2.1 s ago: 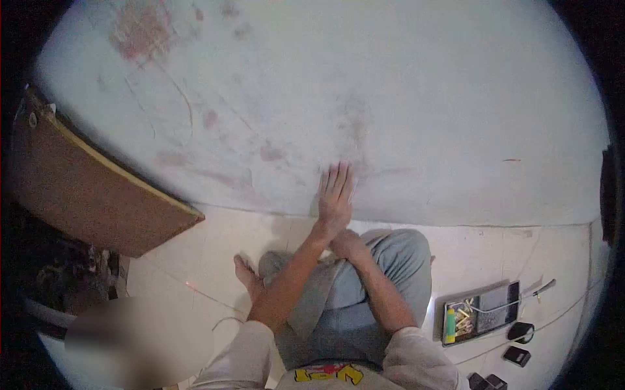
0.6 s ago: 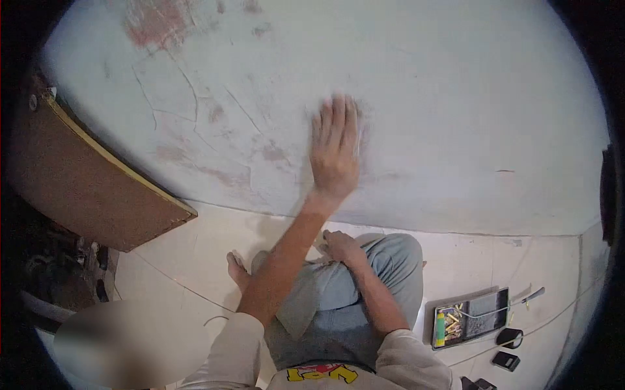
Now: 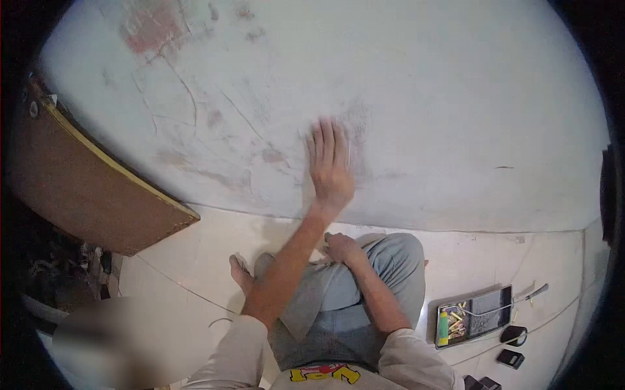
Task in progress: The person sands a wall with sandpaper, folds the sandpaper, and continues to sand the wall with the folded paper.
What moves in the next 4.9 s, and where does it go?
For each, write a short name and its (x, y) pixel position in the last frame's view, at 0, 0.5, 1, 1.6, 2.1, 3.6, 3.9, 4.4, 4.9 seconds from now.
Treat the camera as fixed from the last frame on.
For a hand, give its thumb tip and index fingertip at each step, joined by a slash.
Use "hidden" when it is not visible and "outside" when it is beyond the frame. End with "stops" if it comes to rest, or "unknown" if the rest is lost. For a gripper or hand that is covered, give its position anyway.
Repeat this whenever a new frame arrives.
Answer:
folded sandpaper sheet: (329, 141) (335, 169) (342, 183) (352, 166) (327, 146) (324, 138) (323, 141) (333, 150) (331, 160)
left hand: (348, 150)/(333, 120) (347, 179)/(340, 153) (351, 190)/(350, 167) (355, 180)/(363, 153) (341, 158)/(335, 130) (335, 159)/(355, 139) (326, 151)/(331, 123) (323, 154)/(324, 128) (333, 179)/(341, 154)

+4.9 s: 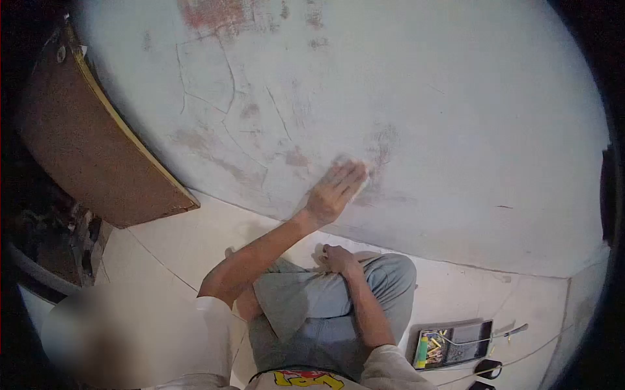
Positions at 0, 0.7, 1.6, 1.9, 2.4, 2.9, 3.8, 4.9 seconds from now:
folded sandpaper sheet: (351, 175) (348, 191) (356, 143) (341, 163) (362, 183) (356, 171) (359, 177) (351, 191)
left hand: (349, 192)/(361, 171) (350, 201)/(359, 180) (361, 159)/(369, 127) (344, 175)/(354, 153) (356, 192)/(370, 170) (357, 187)/(367, 162) (357, 195)/(376, 179) (347, 202)/(360, 182)

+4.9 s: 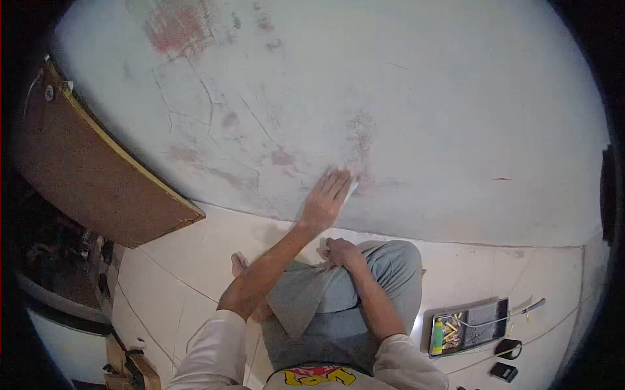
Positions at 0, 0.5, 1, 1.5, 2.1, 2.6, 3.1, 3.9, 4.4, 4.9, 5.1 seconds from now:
folded sandpaper sheet: (341, 182) (337, 183) (309, 162) (307, 166) (321, 229) (431, 178) (486, 171) (367, 157) (417, 153) (474, 151) (349, 177)
left hand: (338, 194)/(348, 172) (337, 193)/(342, 171) (325, 171)/(314, 146) (331, 183)/(332, 158) (304, 217)/(306, 214) (319, 223)/(321, 223) (319, 228)/(319, 225) (323, 229)/(324, 225) (323, 231)/(324, 226) (332, 239)/(334, 234) (343, 246)/(345, 240)
right hand: (323, 249)/(330, 244) (325, 251)/(330, 244) (322, 250)/(330, 245) (325, 247)/(332, 243) (331, 208)/(316, 214) (418, 176)/(446, 158) (482, 161)/(502, 151) (351, 162)/(353, 141) (400, 152)/(416, 135) (465, 142)/(492, 130) (353, 189)/(338, 167)

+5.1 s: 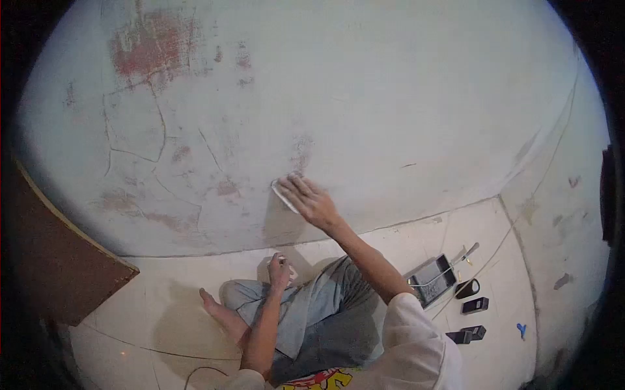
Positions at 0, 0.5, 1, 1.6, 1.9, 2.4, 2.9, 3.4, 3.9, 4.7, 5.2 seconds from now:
folded sandpaper sheet: (292, 192) (292, 192) (327, 200) (319, 198) (341, 105) (344, 99) (338, 141) (317, 183) (314, 205) (341, 107) (347, 142)
right hand: (296, 201)/(282, 186) (297, 202)/(287, 186) (324, 201)/(325, 184) (312, 198)/(312, 184) (323, 122)/(335, 97) (325, 121)/(331, 95) (326, 148)/(335, 127) (310, 187)/(313, 168) (309, 208)/(308, 189) (324, 127)/(332, 98) (335, 149)/(349, 127)

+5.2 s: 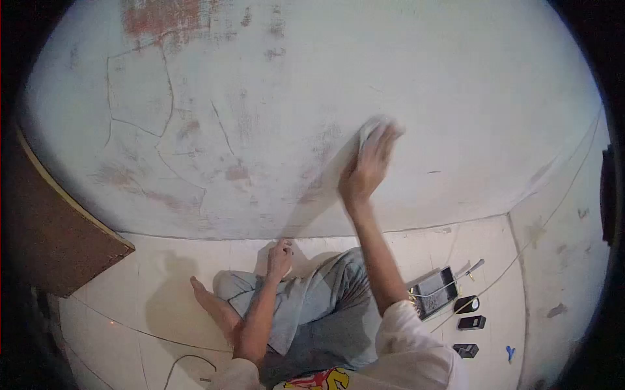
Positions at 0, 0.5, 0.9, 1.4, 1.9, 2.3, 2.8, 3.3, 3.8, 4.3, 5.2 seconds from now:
folded sandpaper sheet: (377, 137) (350, 166) (328, 201) (337, 179) (377, 128) (388, 130) (342, 168) (343, 185) (326, 201) (322, 203) (385, 103)
right hand: (363, 144)/(382, 121) (330, 168)/(353, 149) (315, 204)/(325, 184) (325, 180)/(338, 159) (354, 135)/(377, 113) (367, 133)/(395, 114) (327, 168)/(341, 148) (326, 187)/(345, 170) (316, 202)/(326, 184) (314, 206)/(321, 187) (353, 118)/(386, 95)

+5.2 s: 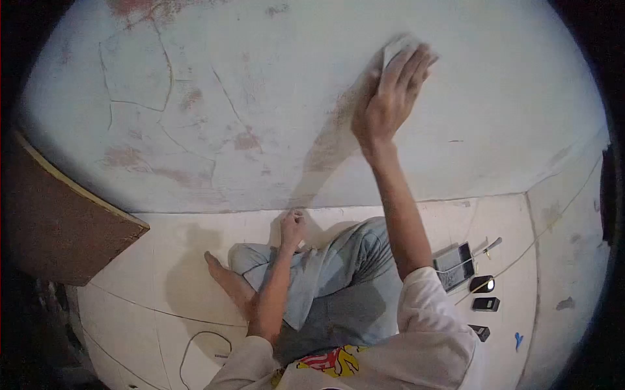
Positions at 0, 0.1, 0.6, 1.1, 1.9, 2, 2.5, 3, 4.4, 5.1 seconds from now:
folded sandpaper sheet: (405, 62) (362, 121) (375, 95) (376, 82) (341, 163) (349, 147) (343, 162) (337, 165) (458, 54) (380, 112)
right hand: (370, 78)/(406, 53) (344, 127)/(364, 103) (346, 101)/(377, 74) (347, 92)/(376, 63) (327, 165)/(341, 143) (333, 151)/(349, 127) (336, 168)/(343, 145) (329, 172)/(335, 149) (432, 62)/(455, 35) (378, 128)/(372, 102)

